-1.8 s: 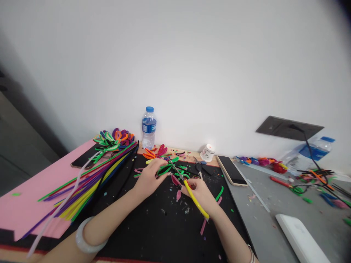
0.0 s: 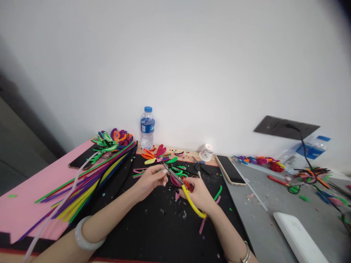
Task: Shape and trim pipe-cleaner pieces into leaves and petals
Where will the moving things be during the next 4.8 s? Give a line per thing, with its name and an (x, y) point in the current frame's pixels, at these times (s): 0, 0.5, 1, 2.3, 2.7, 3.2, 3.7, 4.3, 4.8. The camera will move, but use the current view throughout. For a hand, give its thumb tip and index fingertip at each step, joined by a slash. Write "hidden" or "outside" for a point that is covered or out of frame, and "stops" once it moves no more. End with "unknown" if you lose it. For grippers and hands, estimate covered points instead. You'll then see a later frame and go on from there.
green pipe-cleaner leaf: (161, 179) (162, 170) hidden (159, 188) (160, 188) (164, 172) (163, 177) (161, 180) (161, 181)
left hand: (168, 173)/(167, 174) (163, 169)/(168, 168) (166, 169)/(166, 172) (162, 184)/(166, 180) (163, 184)/(167, 180) (164, 176)/(161, 174) stops
right hand: (180, 192)/(190, 192) (177, 188)/(185, 196) (177, 191)/(185, 196) (180, 195)/(190, 192) (181, 193)/(186, 189) (181, 191)/(184, 182) (182, 190)/(188, 187) (180, 191)/(189, 190) (180, 191)/(190, 191)

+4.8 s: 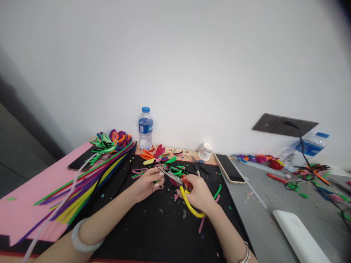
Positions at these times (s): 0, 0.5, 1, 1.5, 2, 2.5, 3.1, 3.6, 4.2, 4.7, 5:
scissors with yellow and red handles: (184, 186) (184, 187) (187, 181) (179, 188) (178, 188) (177, 190) (179, 188) (195, 171) (197, 174) stops
green pipe-cleaner leaf: (159, 180) (162, 168) (163, 174) (162, 175) (163, 175) (162, 177) (162, 178) (170, 181) (169, 184) (170, 186) (173, 183)
left hand: (164, 174)/(162, 176) (166, 175)/(163, 176) (165, 171)/(162, 172) (163, 170)/(160, 173) (164, 171)/(162, 173) (163, 174)/(161, 178) (164, 176)/(161, 178) (173, 180)/(176, 178) (173, 186)/(175, 184) (175, 190)/(178, 185) (173, 181)/(171, 190)
right hand: (179, 190)/(188, 190) (186, 187)/(188, 192) (182, 183)/(189, 183) (173, 191)/(182, 189) (174, 190)/(182, 191) (172, 193)/(182, 193) (174, 190)/(184, 193) (198, 177)/(199, 174) (182, 178)/(185, 191) (180, 181)/(184, 190) (182, 180)/(184, 188)

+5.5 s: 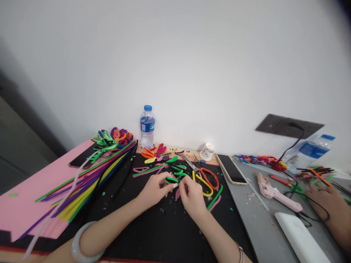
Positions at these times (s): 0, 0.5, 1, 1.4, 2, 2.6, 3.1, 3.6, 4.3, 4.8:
green pipe-cleaner leaf: (172, 180) (173, 182) (173, 186) (181, 178) (192, 167) (193, 166) (192, 167) (186, 169) stops
black pipe-cleaner piece: hidden hidden hidden hidden hidden hidden (169, 166) (174, 186) (173, 195) (173, 201)
left hand: (176, 184)/(174, 185) (175, 184)/(178, 179) (174, 180)/(174, 186) (168, 171)/(171, 169) (169, 169)/(173, 161) (174, 174)/(179, 168) (165, 165)/(164, 161) (165, 166)/(164, 163) unknown
right hand: (182, 182)/(183, 191) (181, 183)/(183, 191) (180, 184)/(181, 192) (189, 177)/(190, 185) (200, 169)/(200, 177) (200, 169)/(199, 177) (200, 168)/(198, 176) (200, 171)/(201, 180) (210, 167)/(211, 177) (221, 188)/(224, 197)

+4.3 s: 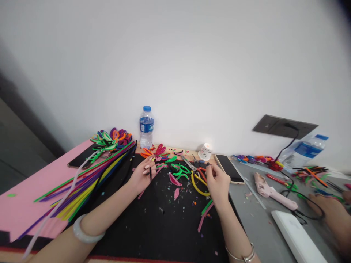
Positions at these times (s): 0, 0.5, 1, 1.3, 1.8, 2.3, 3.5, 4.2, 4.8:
black pipe-cleaner piece: (172, 194) (172, 200) (178, 198) (161, 196) (156, 198) (156, 199) (159, 190) stops
pink pipe-cleaner piece: (205, 215) (205, 215) (210, 215) (205, 183) (184, 194) (175, 182) (179, 183) (178, 187) (179, 187)
right hand: (208, 166)/(209, 177) (219, 187)/(222, 195) (218, 193)/(218, 194) (218, 169)/(221, 170) (193, 170)/(196, 171) (189, 169)/(191, 170) (192, 170)/(188, 174) (188, 172)/(184, 178) (188, 172)/(185, 178)

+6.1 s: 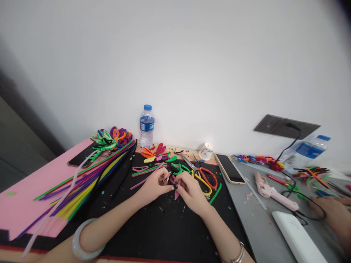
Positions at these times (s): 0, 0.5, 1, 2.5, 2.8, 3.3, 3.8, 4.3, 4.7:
black pipe-cleaner piece: (169, 180) (167, 183) (161, 193) (162, 199) stops
pink pipe-cleaner piece: (178, 183) (176, 184) (185, 194) (180, 192) (177, 187) (178, 184) (175, 189) (172, 191) (171, 190)
left hand: (174, 186)/(165, 180) (172, 190)/(166, 182) (174, 181)/(165, 178) (177, 187)/(177, 184) (177, 189)/(177, 191) (177, 187)/(173, 193) (174, 182)/(171, 188) stops
right hand: (178, 184)/(176, 185) (176, 185)/(177, 193) (188, 174)/(189, 180) (179, 182)/(178, 180) (180, 179)/(179, 180) (185, 175)/(178, 187) (173, 191)/(176, 189) (171, 194)/(173, 194) (171, 195)/(173, 194)

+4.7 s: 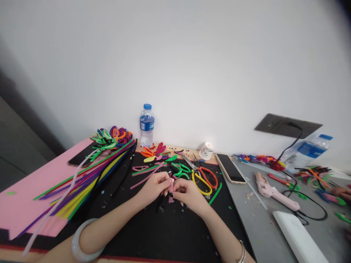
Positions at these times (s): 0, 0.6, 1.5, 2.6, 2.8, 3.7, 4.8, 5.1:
black pipe-cleaner piece: (161, 201) (161, 200) (162, 200) (160, 201) (163, 196) (172, 180) (166, 175) (167, 170)
pink pipe-cleaner piece: (171, 190) (171, 188) (174, 187) (163, 185) (164, 179) (173, 180) (173, 182) hidden
left hand: (175, 180)/(170, 188) (173, 180)/(171, 185) (177, 184)/(175, 185) (167, 184)/(166, 187) (171, 180)/(170, 184) (169, 171)/(176, 172) (170, 175)/(177, 180) (160, 163)/(161, 174)
right hand: (171, 194)/(174, 194) (172, 192)/(175, 193) (174, 192)/(178, 188) (180, 178)/(182, 181) (179, 177)/(180, 179) (176, 183)/(173, 192) (175, 183)/(175, 195) (184, 174)/(183, 184)

